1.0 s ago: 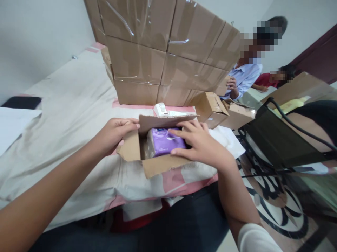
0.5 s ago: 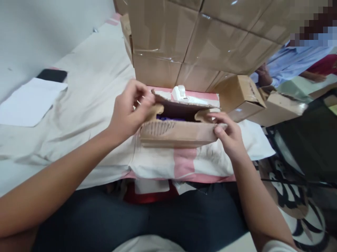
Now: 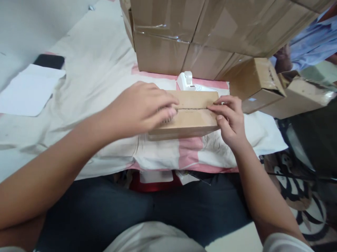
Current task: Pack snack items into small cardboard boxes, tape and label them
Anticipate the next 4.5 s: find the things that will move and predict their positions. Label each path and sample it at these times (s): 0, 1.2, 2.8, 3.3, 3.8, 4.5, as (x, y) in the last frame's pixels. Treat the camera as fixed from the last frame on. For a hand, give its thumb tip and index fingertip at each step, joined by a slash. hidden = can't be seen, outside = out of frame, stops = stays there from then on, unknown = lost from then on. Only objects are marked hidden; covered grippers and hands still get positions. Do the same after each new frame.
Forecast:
long cardboard box: (183, 115) (181, 109) (131, 83) (133, 82) (130, 85) (130, 85)
left hand: (176, 114)/(179, 104) (163, 121)/(177, 105) (121, 103)/(133, 85) (123, 102)/(132, 85) (124, 106)/(135, 85) (124, 104)/(138, 87)
right hand: (216, 116)/(210, 101) (217, 94)/(227, 83) unknown

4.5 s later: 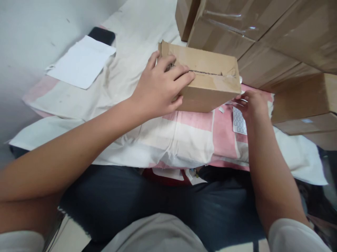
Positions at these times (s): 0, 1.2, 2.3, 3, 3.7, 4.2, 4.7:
long cardboard box: (200, 79) (198, 81) (201, 80) (210, 76) (219, 91) stops
strip of clear tape: hidden hidden (231, 101) (251, 92) (286, 106) hidden hidden
left hand: (181, 97)/(199, 83) (182, 97)/(199, 79) (182, 105)/(198, 80) (182, 97)/(195, 85) (97, 148)/(97, 150) (210, 158)/(204, 154) (208, 161)/(206, 157)
right hand: (240, 98)/(244, 94) (239, 99)/(247, 101) (230, 101)/(240, 107) (269, 86)/(275, 102) (304, 101)/(307, 120) (249, 133)/(253, 145) (199, 165)/(200, 167)

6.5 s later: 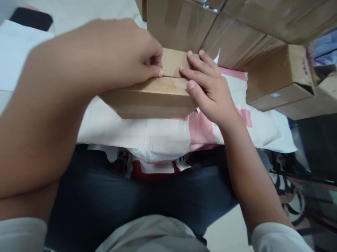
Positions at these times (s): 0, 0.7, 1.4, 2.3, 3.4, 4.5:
long cardboard box: (153, 85) (159, 83) (160, 83) (163, 82) stops
white label sheet: (217, 57) (217, 57) (217, 57) (217, 57) (217, 57) (293, 47)
strip of clear tape: (160, 72) (159, 71) (159, 73) (164, 71) (164, 69) (168, 68)
right hand: (188, 86)/(179, 73) (188, 102)/(206, 47) (228, 83)/(233, 77) (236, 76)/(246, 75) (235, 82)/(243, 78) (264, 86)/(262, 81)

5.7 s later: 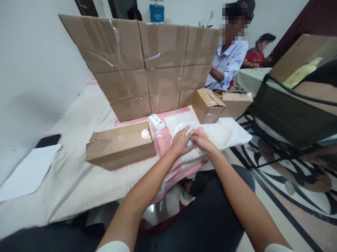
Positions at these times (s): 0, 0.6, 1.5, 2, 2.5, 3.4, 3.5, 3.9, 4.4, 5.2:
white label sheet: (182, 133) (183, 132) (183, 125) (184, 125) (184, 124) (185, 127) (184, 127) (185, 127) (183, 129) (180, 130)
left hand: (195, 145)/(195, 128) (185, 137)/(183, 125) (185, 135)/(185, 127) (185, 136)/(184, 128) (184, 136)/(185, 129) (184, 136)/(182, 133) (184, 136)/(182, 133) (182, 135)/(180, 133) (179, 132)/(177, 135) (173, 128)/(175, 134)
right hand: (190, 137)/(189, 136) (185, 133)/(184, 133) (187, 132)/(187, 133) (187, 132)/(186, 133) (187, 133)/(186, 133) (189, 132)/(186, 132) (189, 131)/(186, 132) (189, 130)/(187, 132) (193, 130)/(190, 129) (185, 131)/(182, 126)

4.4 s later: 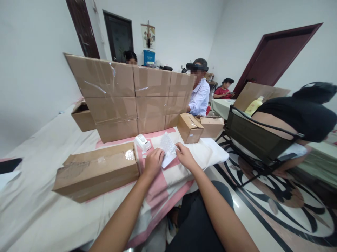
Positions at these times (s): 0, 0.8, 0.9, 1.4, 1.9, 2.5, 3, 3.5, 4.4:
long cardboard box: (97, 172) (97, 172) (97, 172) (97, 172) (97, 172) (97, 172) (97, 172) (113, 167) (126, 155)
white label sheet: (168, 149) (166, 150) (166, 148) (162, 146) (161, 142) (159, 138) stops
left hand: (164, 152)/(163, 156) (158, 149)/(160, 155) (155, 148)/(158, 154) (153, 146)/(157, 154) (154, 147)/(156, 155) (152, 146)/(156, 153) (164, 154)/(164, 158) (110, 158)/(105, 153) (93, 178)/(85, 172)
right hand: (177, 150)/(174, 149) (170, 152)/(167, 147) (166, 153)/(164, 148) (158, 138)/(160, 133) (155, 137)/(156, 133) (153, 128)/(153, 131) (169, 147)/(171, 148) (138, 160)/(134, 159) (143, 167)/(151, 138)

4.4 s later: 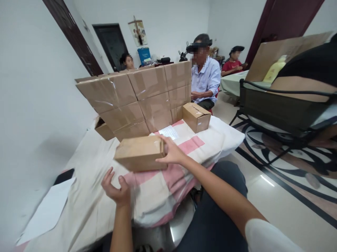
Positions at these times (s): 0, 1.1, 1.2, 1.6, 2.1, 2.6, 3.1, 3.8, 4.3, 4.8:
long cardboard box: (141, 153) (217, 129) (216, 130) (219, 128) (215, 129) (215, 129) (222, 129) (210, 116) (209, 112) (203, 111)
small closed cardboard box: (196, 117) (196, 117) (196, 117) (196, 117) (196, 117) (191, 114) (200, 110) (194, 103) (194, 103) hidden
left hand: (122, 175)/(115, 171) (125, 169)/(121, 165) (125, 169)/(122, 165) (126, 168)/(123, 164) (127, 168)/(124, 164) (133, 168)/(132, 164) (137, 168)/(137, 165) (143, 166)/(144, 168) (141, 166)/(144, 169) (97, 155)/(100, 151)
right hand: (157, 161)/(159, 134) (222, 140)/(241, 125) (220, 140)/(239, 125) (221, 140)/(243, 126) (217, 138)/(240, 126) (194, 120)/(201, 110) (205, 113)/(213, 109) (193, 101)/(199, 97) (206, 112)/(217, 108) (153, 121)/(162, 114)

